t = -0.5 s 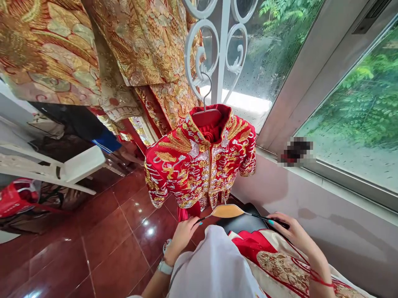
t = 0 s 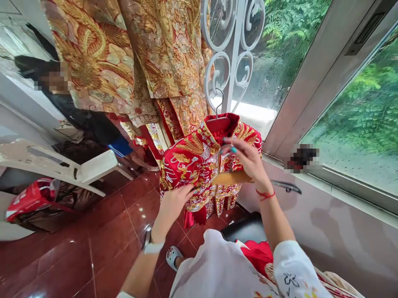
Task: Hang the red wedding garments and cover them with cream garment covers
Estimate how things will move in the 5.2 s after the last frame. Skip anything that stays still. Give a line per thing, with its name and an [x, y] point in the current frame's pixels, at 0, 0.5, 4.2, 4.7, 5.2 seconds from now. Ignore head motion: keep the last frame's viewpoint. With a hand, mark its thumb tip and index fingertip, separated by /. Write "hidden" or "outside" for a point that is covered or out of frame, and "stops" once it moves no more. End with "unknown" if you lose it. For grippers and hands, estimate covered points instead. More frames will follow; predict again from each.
wooden hanger with black arms: [231, 178] [220, 121] [212, 129] stops
cream drawstring garment with red trim: [267, 261] [267, 261] [199, 277] [192, 273] [204, 265]
left hand: [194, 196]/[194, 195] [185, 134]/[186, 136] [179, 222]/[181, 211] unknown
right hand: [231, 155]/[221, 149] [223, 73]/[223, 77] unknown

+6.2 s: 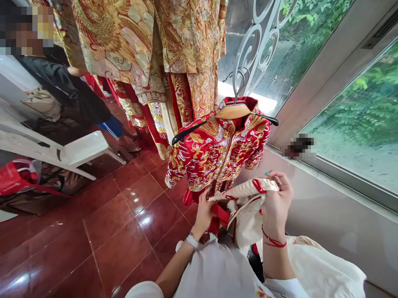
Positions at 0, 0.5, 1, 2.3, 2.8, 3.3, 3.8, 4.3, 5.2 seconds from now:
cream drawstring garment with red trim: [244, 214] [241, 210] [248, 207] [223, 170] [222, 160] [221, 161] [227, 161] [237, 156] [231, 150]
left hand: [211, 210]/[219, 201] [221, 221]/[224, 214] [223, 215]/[226, 211] [170, 157]/[172, 148] [160, 142]/[170, 134] [189, 124]/[194, 125] [199, 125]/[197, 125] [205, 127]/[201, 127] [219, 116]/[225, 104]
right hand: [266, 190]/[270, 178] [268, 188]/[273, 175] [281, 184]/[282, 173] [261, 133]/[257, 118] [267, 130]/[261, 116] [261, 135]/[257, 121] [281, 131]/[284, 128] [294, 96]/[296, 90] [253, 124]/[252, 119]

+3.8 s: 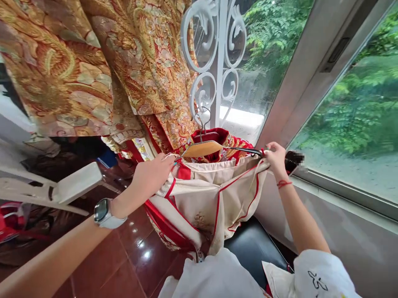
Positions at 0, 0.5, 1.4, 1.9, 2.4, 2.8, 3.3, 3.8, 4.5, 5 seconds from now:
cream drawstring garment with red trim: [208, 199] [215, 195] [203, 194] [203, 187] [205, 189] stops
left hand: [171, 166]/[172, 163] [176, 167]/[176, 165] [184, 159]/[191, 145] [187, 200]/[186, 189] [208, 223]/[214, 216] [209, 225]/[215, 225] [206, 228]/[214, 223] [209, 228]/[215, 228] [212, 230]/[218, 228] [212, 232]/[219, 231]
right hand: [265, 155]/[267, 151] [266, 124]/[265, 119] [227, 158]/[223, 155] [209, 210]/[208, 200] [214, 219]/[213, 218] [215, 221]/[215, 228] [208, 219]/[212, 231] [216, 223]/[216, 229] [219, 222]/[217, 218] [218, 222]/[214, 219]

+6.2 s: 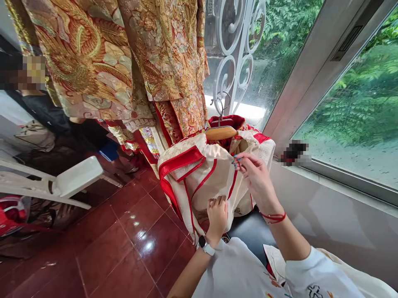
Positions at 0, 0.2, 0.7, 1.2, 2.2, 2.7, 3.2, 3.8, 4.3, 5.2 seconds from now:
cream drawstring garment with red trim: [215, 178] [215, 179] [217, 172] [224, 174] [221, 170] [218, 176] [220, 179] [219, 204] [218, 192] [226, 191]
left hand: [224, 202]/[226, 202] [222, 206]/[224, 208] [217, 185]/[224, 182] [226, 153]/[225, 150] [227, 172]/[230, 157] [226, 192]/[229, 199] [231, 210]/[234, 214] [237, 291]/outside [228, 237]/[229, 242] [240, 258]/[242, 289]
right hand: [237, 159]/[235, 159] [277, 131]/[272, 134] [255, 185]/[236, 198] [273, 202]/[251, 225] [234, 168]/[233, 166] [238, 207]/[234, 204] [234, 197]/[236, 210] unknown

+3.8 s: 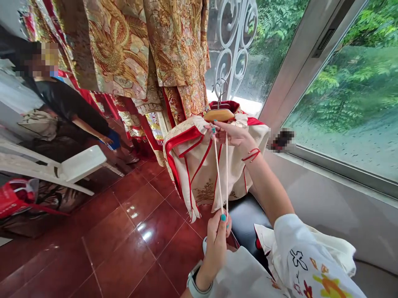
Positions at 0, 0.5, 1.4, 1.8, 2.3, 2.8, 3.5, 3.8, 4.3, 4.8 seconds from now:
cream drawstring garment with red trim: [215, 164] [214, 163] [221, 158] [223, 158] [225, 158] [220, 161] [222, 161] [222, 162] [221, 164] [221, 165]
left hand: [225, 211]/[227, 226] [221, 194]/[222, 202] [228, 194]/[229, 216] [214, 171]/[215, 158] [209, 138]/[215, 132] [148, 178]/[144, 175] unknown

